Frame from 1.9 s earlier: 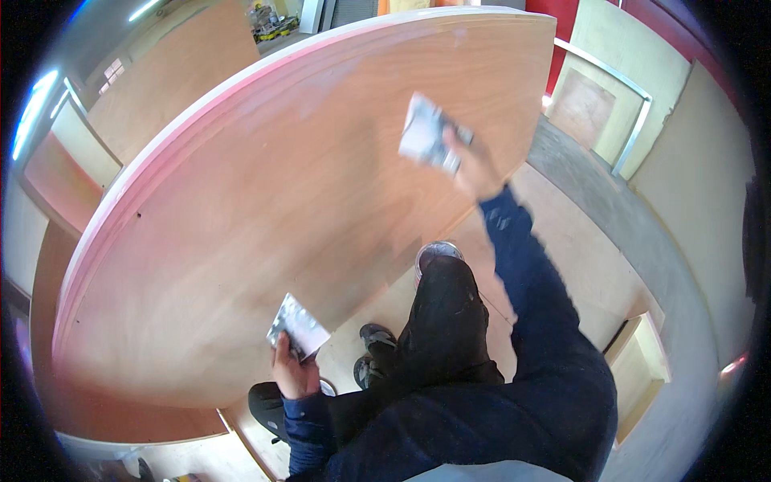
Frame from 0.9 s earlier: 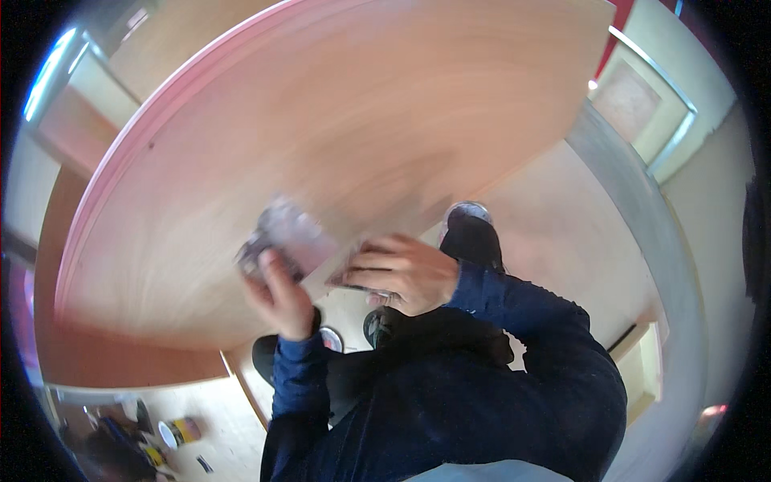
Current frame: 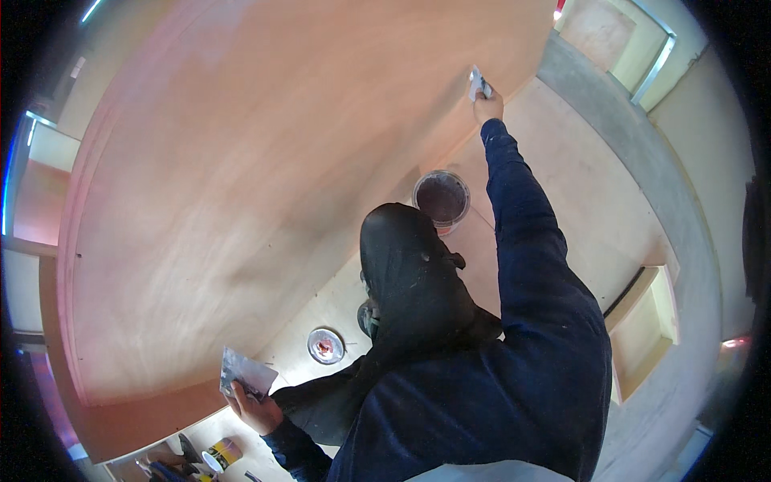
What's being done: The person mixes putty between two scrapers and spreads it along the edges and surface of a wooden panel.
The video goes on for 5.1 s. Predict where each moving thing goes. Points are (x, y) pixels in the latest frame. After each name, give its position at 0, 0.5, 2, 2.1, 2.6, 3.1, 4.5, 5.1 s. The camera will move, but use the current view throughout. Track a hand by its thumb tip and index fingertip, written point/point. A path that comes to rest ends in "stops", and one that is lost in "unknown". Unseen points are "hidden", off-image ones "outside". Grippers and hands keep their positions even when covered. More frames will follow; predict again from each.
metal scraper with dark stains: (247, 375) (254, 380) (268, 345) (301, 311) (283, 336) (254, 335) (282, 326) (282, 318)
light grey metal scraper: (478, 84) (471, 87) (446, 121) (397, 193) (332, 320) (314, 332) (307, 262) (336, 286)
left hand: (231, 385)/(224, 373) (238, 388)/(233, 378) (256, 360)/(257, 343) (288, 324)/(292, 308) (274, 346)/(268, 337) (247, 346)/(244, 341) (274, 333)/(270, 327) (273, 324)/(271, 318)
right hand: (478, 88)/(480, 80) (468, 94)/(472, 82) (446, 129)/(446, 110) (404, 204)/(398, 177) (348, 314)/(318, 319) (333, 323)/(301, 330) (322, 266)/(292, 256) (353, 281)/(319, 285)

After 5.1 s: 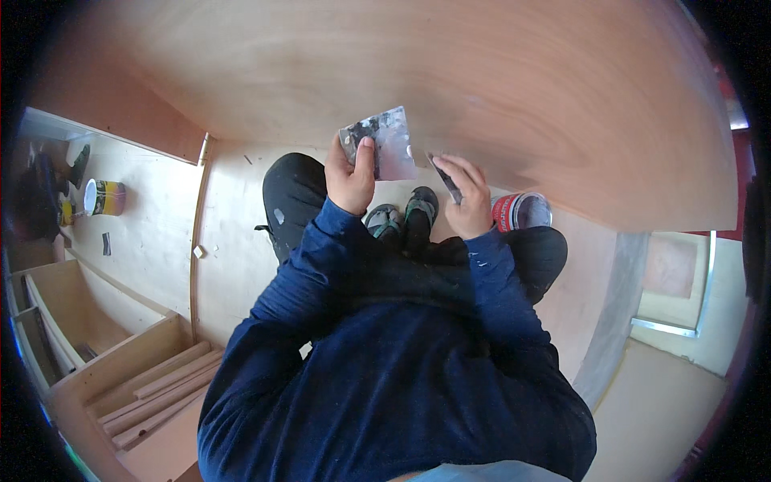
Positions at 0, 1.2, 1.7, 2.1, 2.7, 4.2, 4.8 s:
metal scraper with dark stains: (379, 145) (352, 144) (372, 161) (372, 155) (346, 146) (355, 119) (390, 134)
light grey metal scraper: (446, 178) (504, 127) (404, 186) (428, 166) (506, 49) (432, 165) (438, 172)
left hand: (366, 139)/(367, 134) (337, 139)/(336, 134) (365, 154)/(366, 148) (361, 150)/(362, 145) (332, 144)/(330, 138) (334, 121)/(330, 111) (374, 143)/(371, 129)
right hand: (457, 190)/(440, 163) (492, 141)/(482, 120) (417, 196)/(402, 171) (444, 190)/(421, 160) (487, 86)/(475, 27) (428, 176)/(426, 154) (441, 171)/(438, 151)

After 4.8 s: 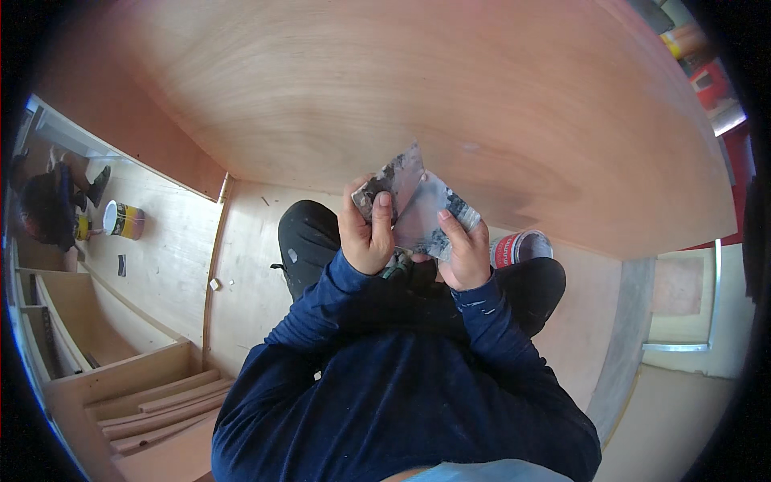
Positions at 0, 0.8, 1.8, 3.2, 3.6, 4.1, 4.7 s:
metal scraper with dark stains: (392, 184) (368, 210) (366, 214) (396, 182) (414, 221) (389, 179) (402, 212)
light grey metal scraper: (436, 217) (534, 12) (520, 11) (449, 233) (467, 211) (432, 220) (480, 196)
left hand: (378, 192)/(375, 180) (359, 205)/(360, 197) (355, 207)/(356, 200) (377, 186)/(374, 176) (400, 215)/(401, 200) (372, 196)/(372, 183) (375, 213)/(375, 201)
right hand: (439, 216)/(436, 197) (527, 54)/outside (506, 48)/outside (458, 235)/(455, 223) (473, 223)/(474, 212) (435, 229)/(437, 213) (482, 209)/(485, 198)

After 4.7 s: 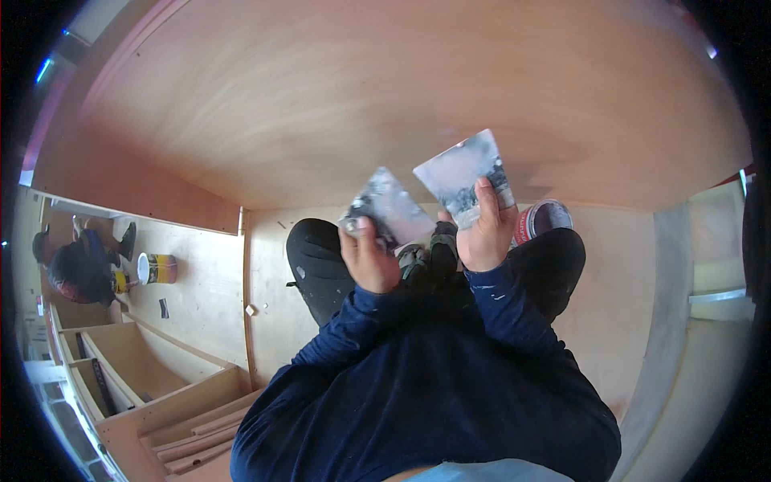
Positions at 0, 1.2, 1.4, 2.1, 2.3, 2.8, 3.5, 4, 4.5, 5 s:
metal scraper with dark stains: (387, 211) (378, 184) (387, 194) (365, 217) (397, 228) (404, 233) (183, 115) (148, 82) (150, 75) (177, 58)
light grey metal scraper: (465, 177) (450, 227) (446, 227) (465, 200) (441, 198) (439, 210) (436, 221) stops
left hand: (360, 218)/(359, 206) (360, 194)/(358, 187) (375, 200)/(371, 191) (356, 222)/(359, 213) (379, 227)/(383, 216) (388, 234)/(386, 225) (179, 125)/(176, 117) (146, 84)/(142, 78) (150, 81)/(146, 75) (170, 54)/(170, 44)
right hand: (469, 190)/(472, 177) (460, 226)/(454, 215) (455, 222)/(447, 212) (471, 207)/(469, 194) (446, 211)/(446, 186) (437, 230)/(430, 194) (445, 226)/(436, 212) stops

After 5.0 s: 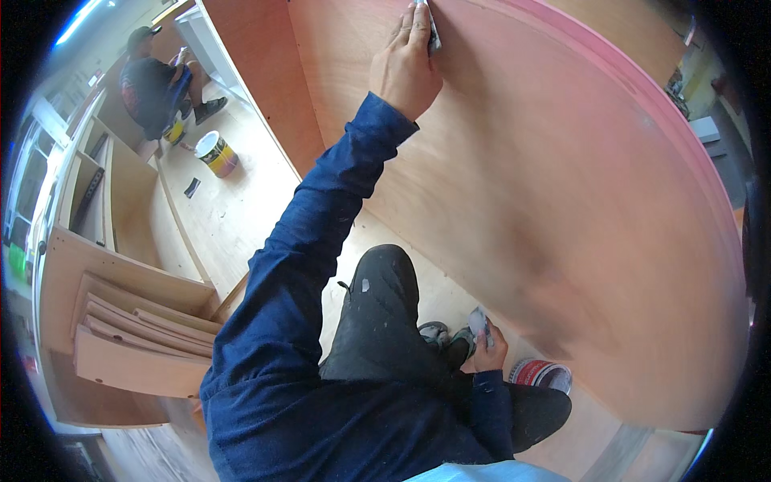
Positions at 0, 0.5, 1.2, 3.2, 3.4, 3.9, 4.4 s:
metal scraper with dark stains: (430, 27) (419, 46) (448, 70) (375, 235) (391, 238) (358, 239) (352, 247)
light grey metal scraper: (479, 324) (471, 318) (472, 315) (544, 334) (595, 392) (550, 369) (554, 374)
left hand: (433, 20)/(431, 7) (432, 67)/(439, 30) (449, 98)/(462, 62) (376, 224)/(379, 215) (383, 220)/(391, 215) (352, 223)/(357, 222) (346, 232)/(351, 231)
right hand: (483, 332)/(486, 318) (475, 326)/(477, 312) (474, 322)/(477, 308) (546, 339)/(552, 327) (593, 397)/(605, 390) (552, 368)/(557, 363) (533, 370)/(534, 369)

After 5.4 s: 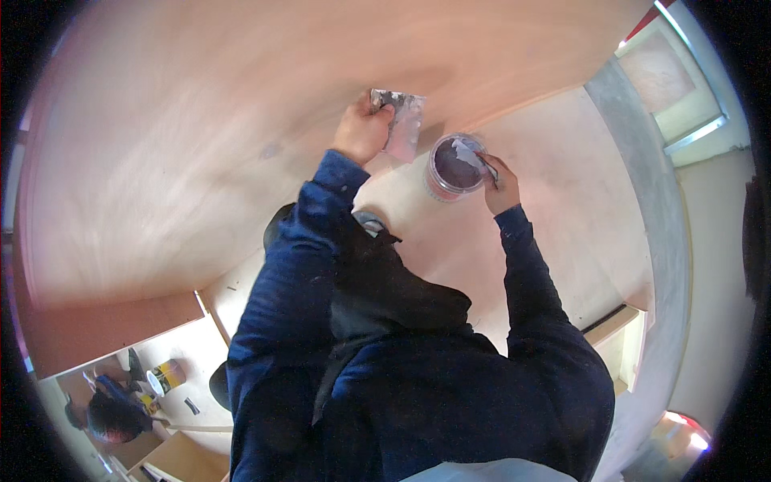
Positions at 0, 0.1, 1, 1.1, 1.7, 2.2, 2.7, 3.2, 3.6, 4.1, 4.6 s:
metal scraper with dark stains: (399, 123) (408, 124) (444, 143) (443, 142) (435, 136) (425, 129) (273, 233) (297, 239) (299, 236) (300, 235) (293, 236)
light grey metal scraper: (473, 158) (484, 156) (474, 168) (470, 166) (475, 166) (482, 174) (347, 147) (294, 208) (300, 201) (286, 209) (279, 209)
left hand: (384, 107)/(384, 101) (399, 110)/(399, 106) (432, 134)/(438, 131) (433, 132)/(436, 129) (426, 130)/(428, 125) (402, 121)/(411, 116) (261, 251)/(259, 238) (289, 253)/(287, 243) (291, 247)/(289, 240) (293, 246)/(292, 238) (286, 247)/(285, 238)
right hand: (483, 164)/(478, 150) (490, 167)/(489, 154) (471, 170)/(467, 150) (472, 169)/(465, 150) (475, 165)/(471, 146) (489, 181)/(491, 170) (378, 153)/(348, 125) (320, 205)/(294, 217) (324, 201)/(301, 210) (311, 213)/(287, 218) (304, 212)/(282, 219)

